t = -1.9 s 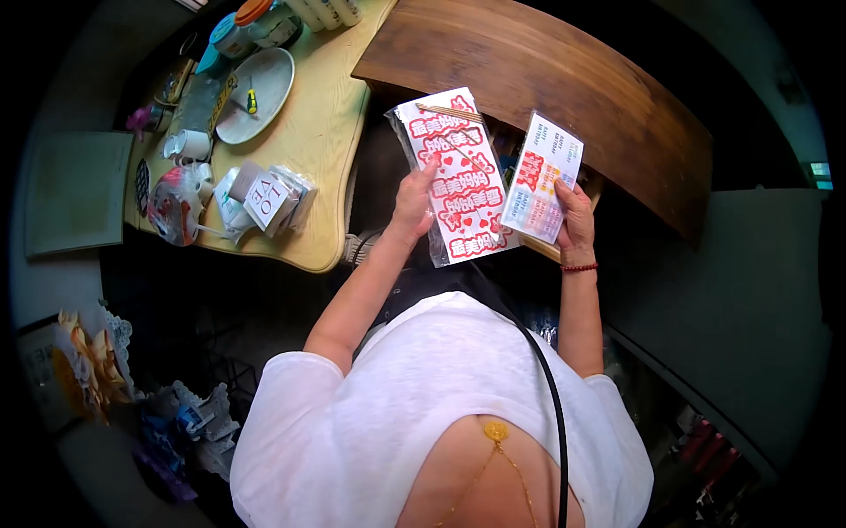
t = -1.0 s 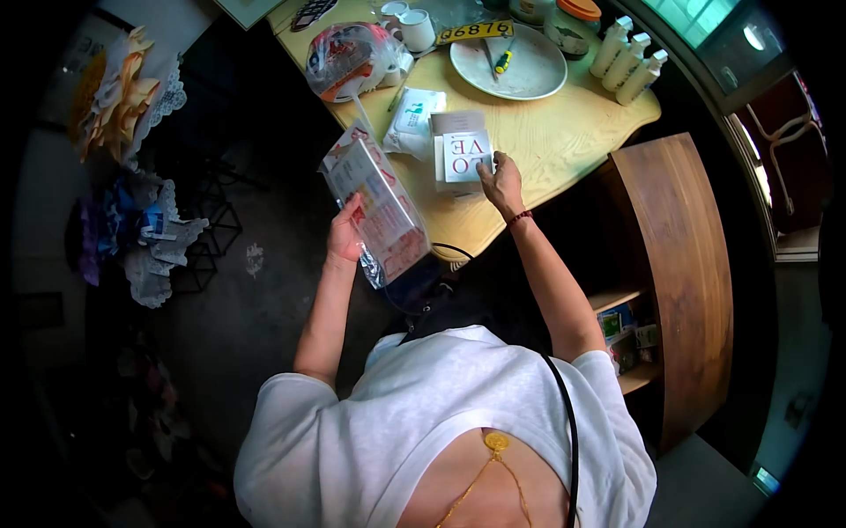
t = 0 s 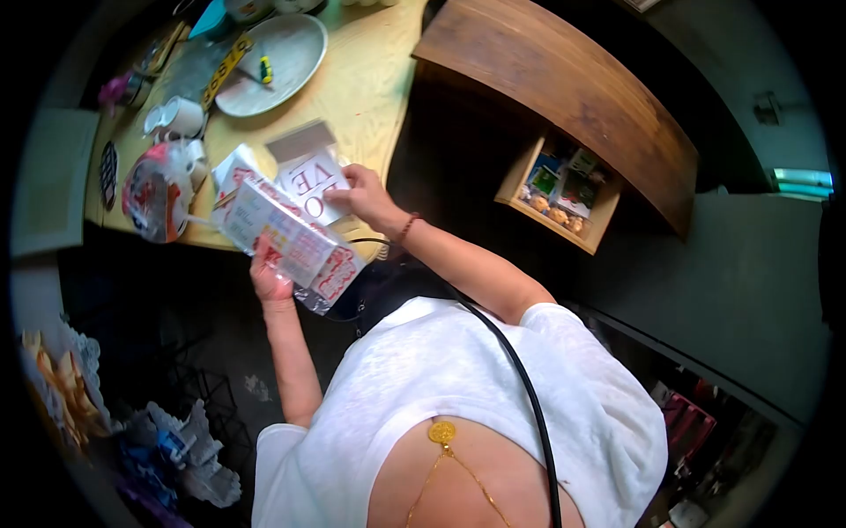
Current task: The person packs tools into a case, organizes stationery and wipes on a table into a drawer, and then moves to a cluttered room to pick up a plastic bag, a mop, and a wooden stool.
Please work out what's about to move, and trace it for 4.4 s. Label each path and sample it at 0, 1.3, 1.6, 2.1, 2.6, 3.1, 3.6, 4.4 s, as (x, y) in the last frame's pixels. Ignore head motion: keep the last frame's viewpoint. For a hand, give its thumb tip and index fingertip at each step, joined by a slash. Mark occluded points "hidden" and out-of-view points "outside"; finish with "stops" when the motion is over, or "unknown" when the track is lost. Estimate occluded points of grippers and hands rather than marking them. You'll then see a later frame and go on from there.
large red and white cake topper pack: (291, 243) (403, 210) (400, 213) (396, 217) (397, 217) (398, 216) (330, 262) (343, 197)
small pastel birthday sticker pack: (279, 234) (392, 199) (389, 202) (385, 207) (386, 206) (388, 206) (320, 264) (333, 189)
white LOVE card pack: (313, 182) (567, 189) (561, 181) (548, 179) (545, 179) (533, 178) (528, 161) (528, 161)
left hand: (262, 240)/(267, 222) (378, 198)/(385, 180) unknown
right hand: (334, 194)/(337, 185) (597, 195)/(590, 191) (594, 179)/(592, 176) (577, 175)/(581, 170) (580, 182)/(586, 184) (562, 181)/(574, 187) (432, 156)/(431, 148) (350, 168)/(348, 163)

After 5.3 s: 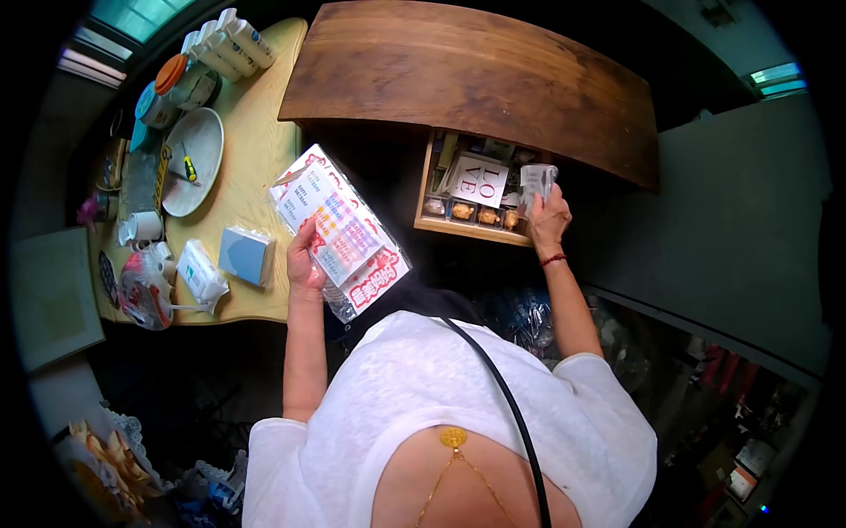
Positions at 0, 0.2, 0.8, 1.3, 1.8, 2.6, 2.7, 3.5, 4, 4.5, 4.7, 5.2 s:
large red and white cake topper pack: (340, 234) (344, 230) (362, 223) (345, 231) (333, 235) (320, 277) (324, 281) (317, 274) (313, 270) (325, 242) (332, 234) (330, 245)
small pastel birthday sticker pack: (330, 223) (336, 219) (355, 210) (336, 220) (322, 226) (309, 276) (312, 282) (306, 274) (303, 269) (312, 235) (314, 224) (310, 231)
red floral card pack: (535, 187) (523, 182) (519, 183) (521, 186) (515, 180) hidden hidden (530, 160) stops
blue card pack: (246, 256) (246, 256) (246, 256) (246, 256) (246, 256) (246, 256) (246, 256) (308, 191) (306, 190) (464, 137) (546, 126) (510, 143)
left hand: (311, 221)/(321, 205) (316, 217)/(326, 202) (334, 208)/(344, 194) (316, 217)/(327, 201) (303, 227)/(310, 211) (302, 282)/(296, 274) (303, 288)/(297, 280) unknown
right hand: (538, 195)/(548, 186) (528, 180)/(535, 176) (517, 183)/(541, 177) (529, 200)/(534, 190) (517, 197)/(517, 196) (435, 161)/(447, 157) (409, 162)/(419, 156) (322, 205)/(331, 194) (317, 221)/(312, 176) (486, 170)/(465, 128) (560, 161)/(543, 110) (538, 187)/(502, 137)

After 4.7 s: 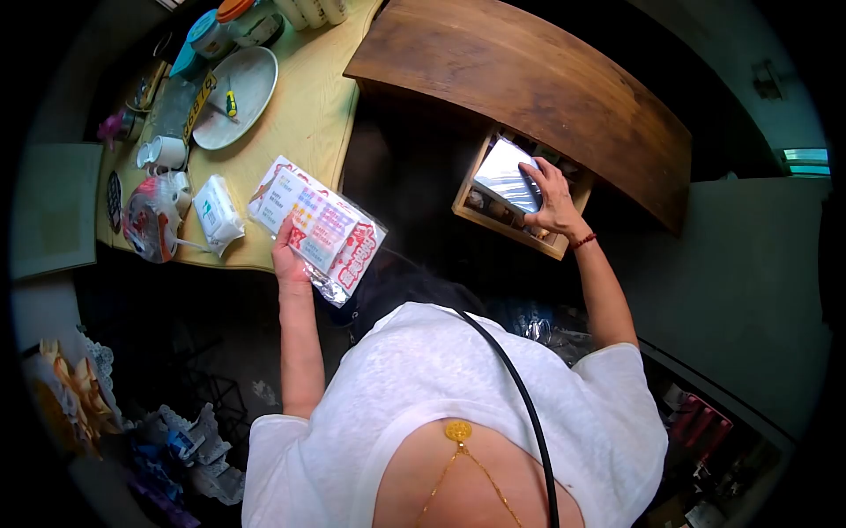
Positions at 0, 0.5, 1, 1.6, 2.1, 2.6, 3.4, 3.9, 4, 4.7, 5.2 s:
large red and white cake topper pack: (317, 230) (306, 243) (300, 247) (302, 245) (301, 245) (325, 230) (354, 245) (408, 257) (487, 286) (606, 301) (583, 329)
small pastel birthday sticker pack: (305, 219) (295, 228) (293, 231) (297, 228) (294, 228) (334, 226) (347, 226) (405, 231) (485, 257) (617, 277) hidden
blue card pack: (512, 177) (465, 190) (446, 213) (446, 213) hidden hidden hidden hidden hidden hidden hidden
wooden drawer with small boxes: (524, 193) (524, 193) (524, 193) (486, 201) hidden hidden hidden hidden hidden hidden hidden
wooden drawer with bottles and cans: hidden hidden hidden hidden hidden hidden hidden (600, 313) (605, 314) (595, 302) (590, 299)
left hand: (299, 211)/(308, 197) (272, 227)/(287, 208) (272, 226)/(288, 209) (274, 221)/(291, 205) (274, 224)/(290, 208) (318, 226)/(329, 207) (332, 225)/(349, 209) (390, 223)/(412, 210) (478, 253)/(492, 242) (614, 260)/(610, 263) (471, 287)/(477, 269)
right hand: (528, 207)/(523, 159) (493, 229)/(465, 181) (429, 297)/(431, 288) (464, 256)/(463, 252) (488, 203)/(486, 188) (367, 240)/(367, 225) (615, 241)/(614, 233) (564, 367)/(568, 353) (566, 370)/(571, 356) (558, 353)/(566, 342) (561, 342)/(563, 334)

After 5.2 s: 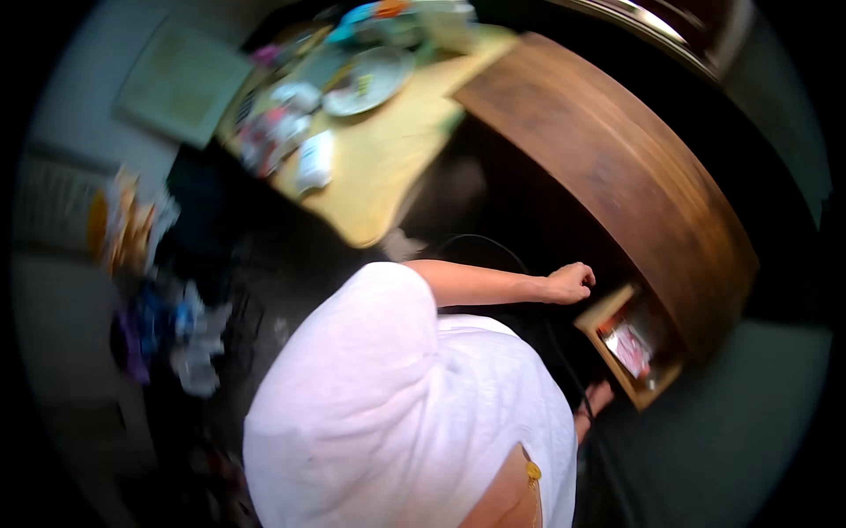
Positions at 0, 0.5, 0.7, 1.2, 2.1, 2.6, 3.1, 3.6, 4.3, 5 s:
white wet wipes pack: (316, 161) (316, 161) (317, 163) (325, 167) (396, 167) (528, 262) (578, 283) (559, 264) (437, 129) (465, 88)
left hand: (585, 289)/(589, 282) (368, 189)/(352, 183) (313, 173)/(293, 177) (312, 157)/(292, 157) (359, 173)/(373, 141) (515, 274)/(538, 228) (581, 300)/(590, 258) (557, 283)/(540, 236) (410, 148)/(398, 133) (362, 373)/(367, 372)
right hand: (600, 376)/(602, 371) (613, 370)/(613, 362) (586, 361)/(583, 357) (529, 360)/(525, 361) (416, 193)/(425, 188) (599, 324)/(584, 319) (627, 346)/(631, 345) (613, 331)/(607, 323) (439, 126)/(438, 128) (467, 94)/(477, 98)

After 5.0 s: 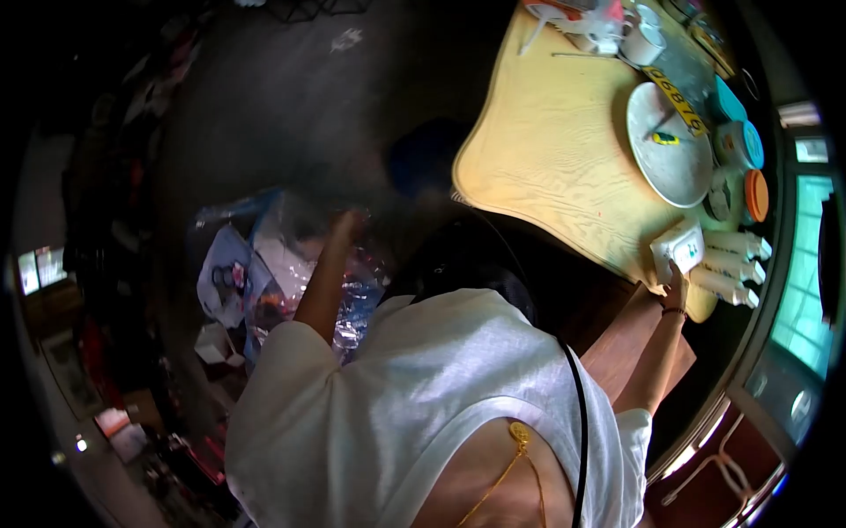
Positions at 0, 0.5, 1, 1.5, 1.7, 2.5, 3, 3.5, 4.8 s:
blue plastic bag: (426, 158) (426, 158) (426, 158) (420, 150) (399, 146) (328, 180) (298, 179) (255, 105) (185, 39)
left hand: (359, 209)/(362, 212) (353, 221)/(355, 224) (425, 166)/(427, 168) (421, 159)/(421, 159) (395, 138)/(395, 137) (287, 233)/(282, 224) (242, 240)/(235, 233) (245, 150)/(231, 159) (168, 70)/(169, 72)
right hand: (673, 261)/(669, 265) (560, 207)/(577, 191) (456, 156)/(474, 139) (454, 148)/(466, 144) (461, 157)/(471, 146) (370, 128)/(347, 91) (291, 128)/(302, 123) (208, 60)/(224, 67) (172, 11)/(176, 11)

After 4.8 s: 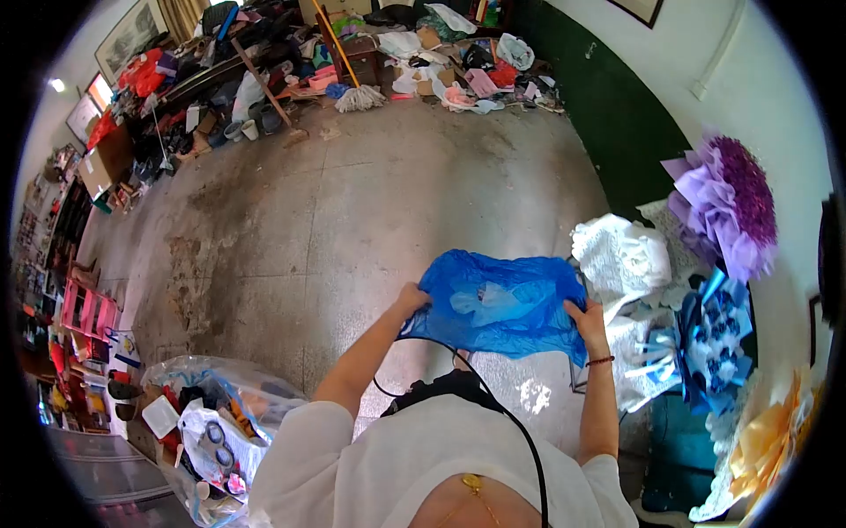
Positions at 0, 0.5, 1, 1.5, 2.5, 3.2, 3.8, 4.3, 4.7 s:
blue plastic bag: (498, 305) (472, 171) (437, 98) (444, 68) (442, 50) (442, 58) stops
mop with yellow handle: (354, 82) (354, 82) (354, 82) (354, 82) (354, 82) (354, 82) (334, 16) (323, 5) (296, 12)
left hand: (430, 301)/(428, 296) (409, 162)/(400, 155) (385, 78)/(386, 83) (410, 46)/(411, 48) (369, 39)/(370, 41) (342, 9)/(340, 11) (323, 2)/(320, 5) outside outside
right hand: (569, 302)/(567, 302) (537, 168)/(535, 157) (496, 95)/(502, 103) (490, 66)/(488, 68) (461, 40)/(461, 40) (454, 60)/(452, 62) (421, 51)/(419, 52) (416, 50)/(415, 51) (399, 41)/(399, 42)

